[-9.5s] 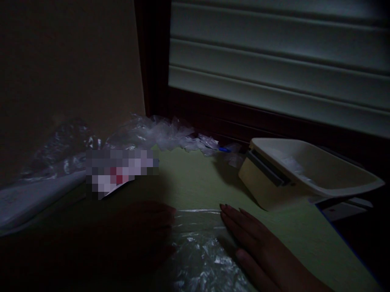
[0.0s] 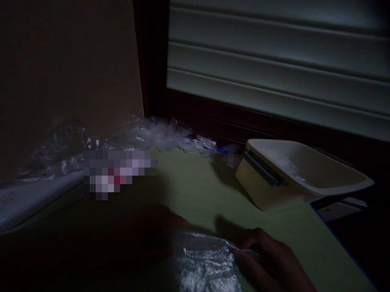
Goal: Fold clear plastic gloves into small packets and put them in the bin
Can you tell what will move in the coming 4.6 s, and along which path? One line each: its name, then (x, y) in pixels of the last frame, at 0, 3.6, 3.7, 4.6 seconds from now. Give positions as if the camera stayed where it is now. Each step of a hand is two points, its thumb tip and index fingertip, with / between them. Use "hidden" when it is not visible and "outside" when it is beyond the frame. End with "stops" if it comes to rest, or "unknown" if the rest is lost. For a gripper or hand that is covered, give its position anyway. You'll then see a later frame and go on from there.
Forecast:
clear plastic glove: (206, 262) (200, 251) (197, 251) (195, 232)
left hand: (172, 250)/(184, 226) (168, 283)/(186, 264) (166, 286)/(190, 274) (167, 262)/(185, 245)
right hand: (237, 252)/(239, 260) (213, 277)/(195, 253) (213, 274)/(197, 250) (182, 288)/(182, 225)

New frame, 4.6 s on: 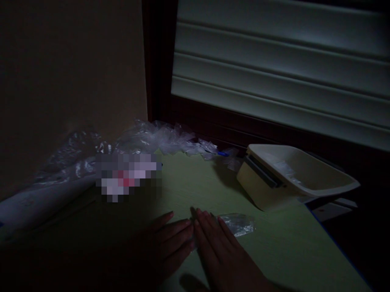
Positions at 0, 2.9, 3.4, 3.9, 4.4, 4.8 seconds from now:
clear plastic glove: (204, 231) (211, 238) (211, 234) (214, 232) (214, 227) (216, 229)
left hand: (180, 259)/(195, 243) (197, 266)/(203, 259) (199, 256)/(199, 255) (201, 251)/(196, 258) (208, 245)/(200, 254) (205, 241)/(199, 251)
right hand: (193, 283)/(193, 225) (228, 265)/(215, 260) (228, 265)/(213, 256) (235, 265)/(221, 257) (229, 265)/(221, 258) (231, 260)/(225, 254)

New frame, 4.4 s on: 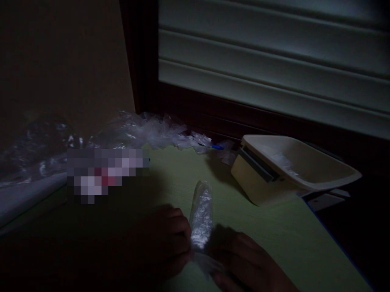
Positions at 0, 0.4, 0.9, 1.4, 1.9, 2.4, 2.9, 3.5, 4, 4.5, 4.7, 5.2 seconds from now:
clear plastic glove: (201, 229) (203, 231) (201, 229) (200, 228) (197, 225) (201, 226) (201, 228) (201, 229) (200, 229) (200, 232) (202, 240) (205, 239)
left hand: (192, 250)/(183, 261) (190, 245)/(182, 257) (188, 240)/(177, 253) (188, 239)/(174, 254) (185, 238)/(181, 246) (193, 244)/(196, 250) (185, 257)/(203, 249) (187, 263)/(200, 254) (193, 276)/(199, 255) (189, 250)/(194, 259) (186, 258)/(196, 269) (195, 274)/(205, 260)
right hand: (215, 273)/(207, 264) (218, 266)/(212, 260) (215, 277)/(208, 269) (208, 279)/(193, 267) (208, 282)/(194, 267) (213, 277)/(200, 264) (212, 269)/(203, 253) (212, 279)/(204, 258) (217, 266)/(206, 261) (220, 286)/(207, 266) (218, 281)/(207, 270) (223, 278)/(209, 269)

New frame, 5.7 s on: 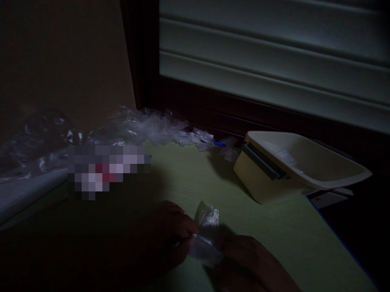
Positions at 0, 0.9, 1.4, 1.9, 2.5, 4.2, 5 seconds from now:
clear plastic glove: (207, 236) (198, 254) (202, 254) (204, 252) (206, 255) (205, 267) (200, 263)
left hand: (188, 241)/(193, 242) (190, 238)/(197, 238) (196, 258)/(185, 263) (195, 274)/(194, 270) (196, 269)/(193, 273) (186, 251)/(201, 245) (196, 271)/(192, 265)
right hand: (226, 274)/(213, 252) (223, 287)/(202, 270) (224, 285)/(204, 270) (227, 285)/(201, 277) (227, 277)/(208, 265) (222, 281)/(208, 259) (216, 285)/(202, 264)

